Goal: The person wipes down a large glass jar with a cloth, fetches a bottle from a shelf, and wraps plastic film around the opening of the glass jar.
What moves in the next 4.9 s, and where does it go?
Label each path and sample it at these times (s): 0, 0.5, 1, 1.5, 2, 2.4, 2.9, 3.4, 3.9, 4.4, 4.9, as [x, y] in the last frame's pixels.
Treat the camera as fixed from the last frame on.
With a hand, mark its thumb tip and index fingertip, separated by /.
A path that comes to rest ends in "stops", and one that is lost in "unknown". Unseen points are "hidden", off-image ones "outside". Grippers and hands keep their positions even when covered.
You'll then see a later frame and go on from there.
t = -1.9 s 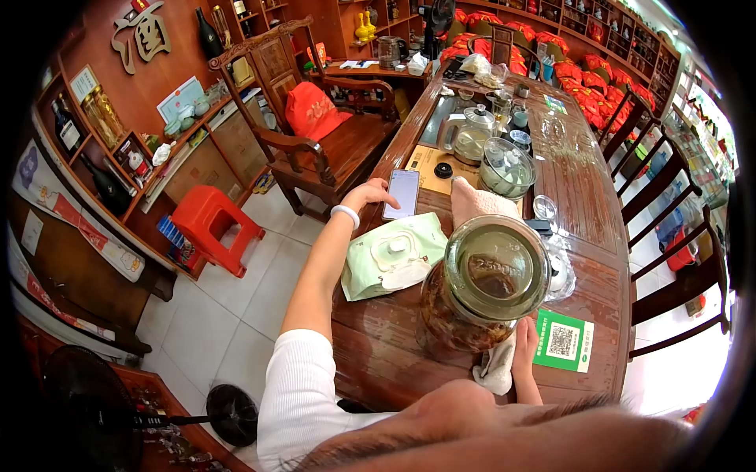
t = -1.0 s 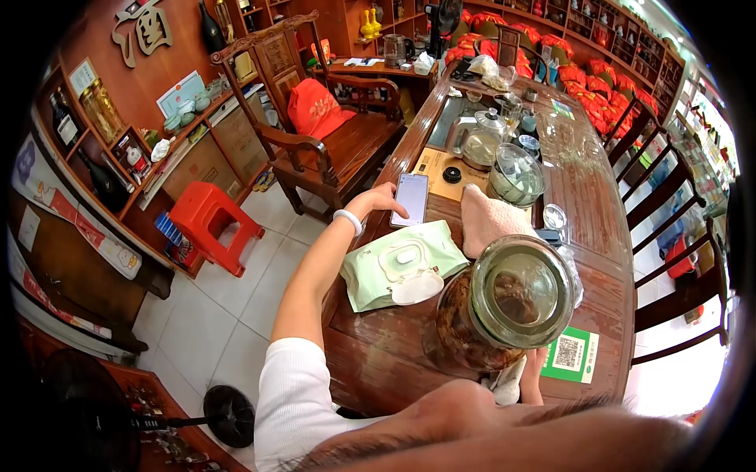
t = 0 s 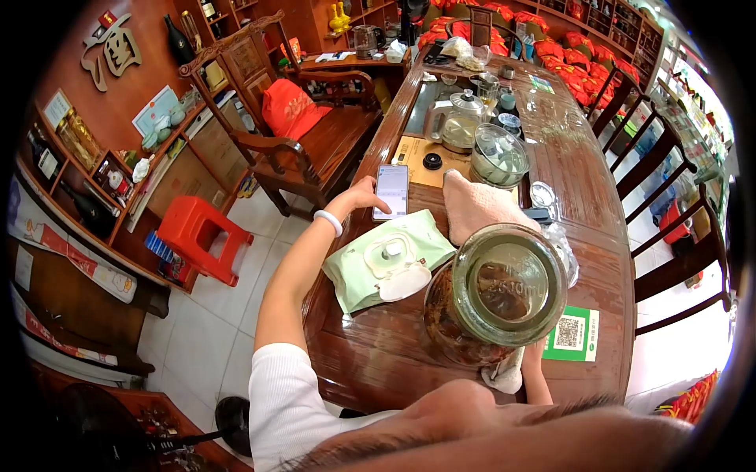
left hand: [387, 213]/[375, 185] [385, 211]/[374, 185] [386, 214]/[375, 186] [386, 213]/[374, 185] [386, 214]/[373, 185] [386, 213]/[374, 184] [386, 168]/[377, 185] [397, 179]/[376, 188] [404, 189]/[380, 180] [399, 177]/[378, 189] [391, 183]/[379, 188]

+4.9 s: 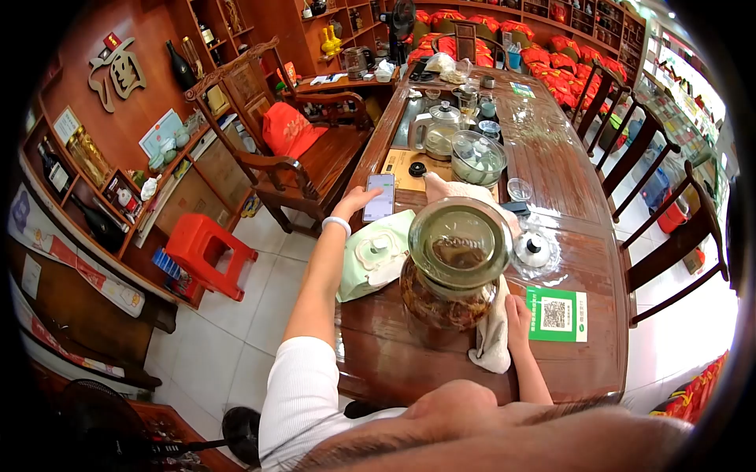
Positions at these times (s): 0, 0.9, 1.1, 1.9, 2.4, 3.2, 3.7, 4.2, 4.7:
off-white cleaning cloth: [493, 336] [493, 336] [493, 336] [493, 336] [504, 329] [529, 311] [480, 353] [505, 320] [477, 364]
left hand: [379, 190]/[370, 196] [367, 221]/[356, 214] [366, 225]/[354, 218] [368, 230]/[363, 234] [373, 220]/[366, 219] [498, 234]/[503, 204] [496, 246]/[499, 204] [498, 247]/[502, 209] [494, 228]/[494, 210]
right hand: [509, 298]/[503, 303] [509, 299]/[503, 302] [510, 298]/[504, 301] [508, 297]/[503, 299] [508, 296]/[503, 299] [488, 283]/[504, 248] [457, 337]/[471, 311] [504, 266]/[495, 256] [482, 321]/[486, 309]

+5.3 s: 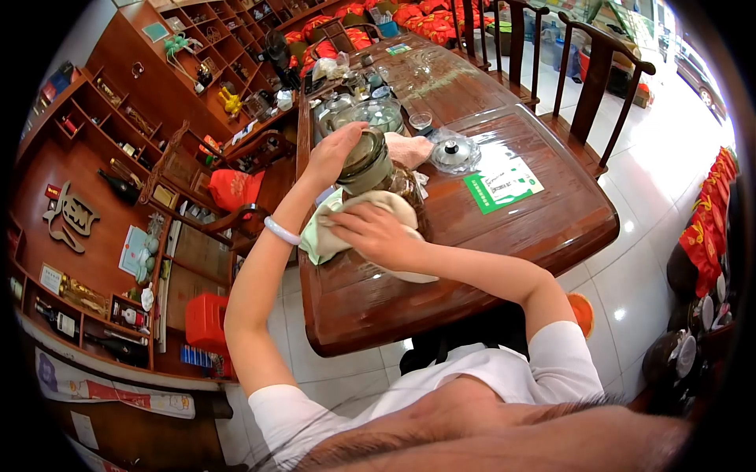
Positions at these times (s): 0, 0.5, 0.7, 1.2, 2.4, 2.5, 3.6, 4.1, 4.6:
off-white cleaning cloth: [378, 224] [410, 230] [434, 203] [425, 193] [345, 226] [377, 226] hidden hidden [372, 253]
left hand: [354, 128]/[366, 126] [347, 125]/[364, 126] [354, 128]/[365, 126] [359, 132]/[364, 127] [315, 225]/[324, 212] [342, 212]/[337, 203] unknown
right hand: [356, 239]/[338, 227] [418, 239]/[415, 230] [426, 184]/[424, 168] [381, 163]/[378, 164] [436, 224]/[434, 216] [439, 222]/[437, 214] [439, 228]/[439, 227] stops

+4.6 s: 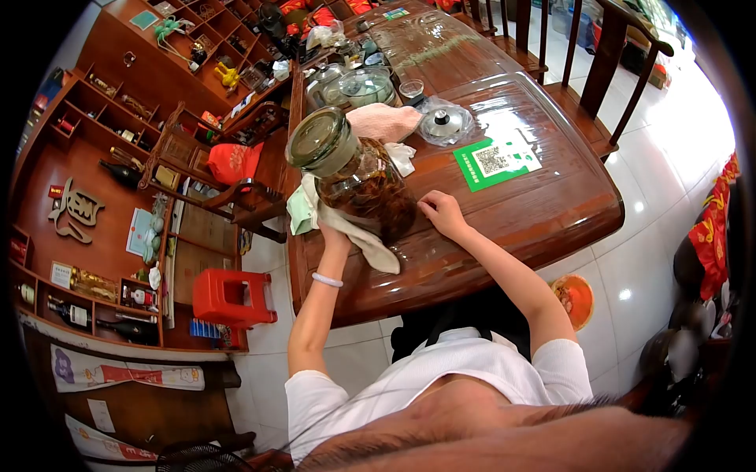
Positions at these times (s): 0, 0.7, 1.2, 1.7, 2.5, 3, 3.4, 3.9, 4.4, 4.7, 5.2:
off-white cleaning cloth: [352, 232] [370, 235] [378, 212] [379, 216] [350, 249] [316, 247] [316, 247] [317, 247] [318, 244] [319, 246] [381, 263]
left hand: [328, 199]/[333, 188] [367, 238]/[359, 228] [360, 231]/[359, 221] [366, 228]/[364, 218] [325, 243]/[318, 232] [347, 254]/[337, 245] [343, 245]/[337, 234] [354, 235]/[344, 230] [352, 236]/[344, 230] [352, 235]/[344, 230] [423, 268]/[415, 260]
right hand: [420, 205]/[422, 204] [419, 232]/[420, 227] [406, 147]/[395, 141] [394, 180]/[402, 161] [402, 279]/[396, 259] [406, 269]/[402, 261] [407, 268]/[403, 261] [436, 183]/[432, 173] [426, 169]/[416, 151] [477, 207]/[477, 184] [511, 259]/[514, 229]

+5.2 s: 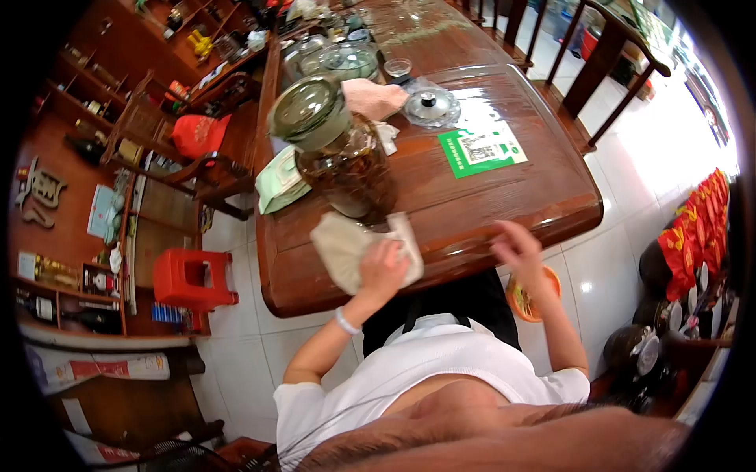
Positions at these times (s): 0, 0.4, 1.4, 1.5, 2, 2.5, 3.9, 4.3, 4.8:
off-white cleaning cloth: [360, 248] [433, 209] [414, 152] [414, 152] [338, 272] [269, 195] [431, 142] [523, 159] [523, 156]
light green baby wipes pack: [281, 181] [281, 181] [285, 175] [284, 175] [207, 209] [205, 206] [289, 202] stops
left hand: [404, 254]/[397, 245] [412, 241]/[404, 219] [290, 183]/[284, 169] [282, 180]/[280, 171] [179, 206]/[182, 200] [178, 197]/[179, 189] [285, 155]/[283, 159] [293, 156]/[289, 161] [298, 157]/[292, 161]
right hand: [498, 250]/[502, 220] [441, 215]/[445, 169] [418, 177]/[407, 152] [418, 177]/[407, 152] [352, 286]/[329, 275] [272, 213]/[263, 205] [429, 169]/[426, 145] [519, 179]/[524, 156] [516, 174]/[524, 151]

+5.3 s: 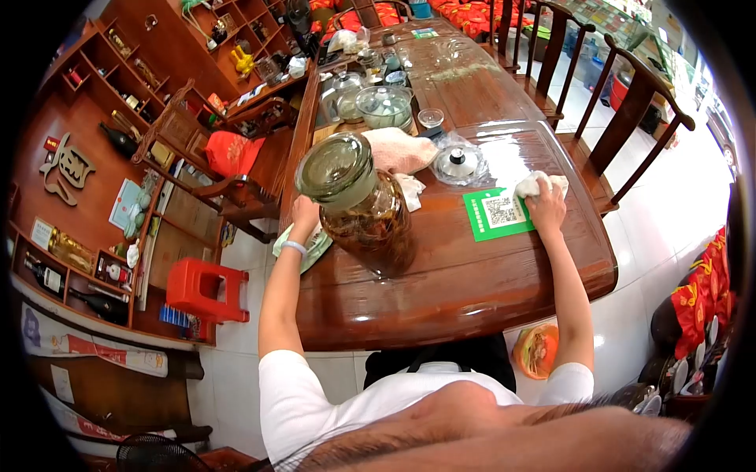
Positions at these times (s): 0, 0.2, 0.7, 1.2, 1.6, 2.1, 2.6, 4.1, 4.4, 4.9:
off-white cleaning cloth: [541, 185] [539, 182] [532, 210] [531, 208] [531, 208] [530, 208] [531, 208] [520, 152] [512, 198] [497, 113]
left hand: [316, 197]/[312, 196] [317, 197]/[313, 197] [301, 194]/[300, 200] [295, 177]/[298, 198] [299, 185]/[293, 196] [301, 185]/[294, 196] [299, 186]/[292, 196] [298, 201]/[301, 208] [297, 203]/[300, 210] [296, 206]/[297, 214]
right hand: [529, 199]/[540, 180] [527, 195]/[539, 177] [524, 229]/[532, 206] [523, 229]/[532, 204] unknown

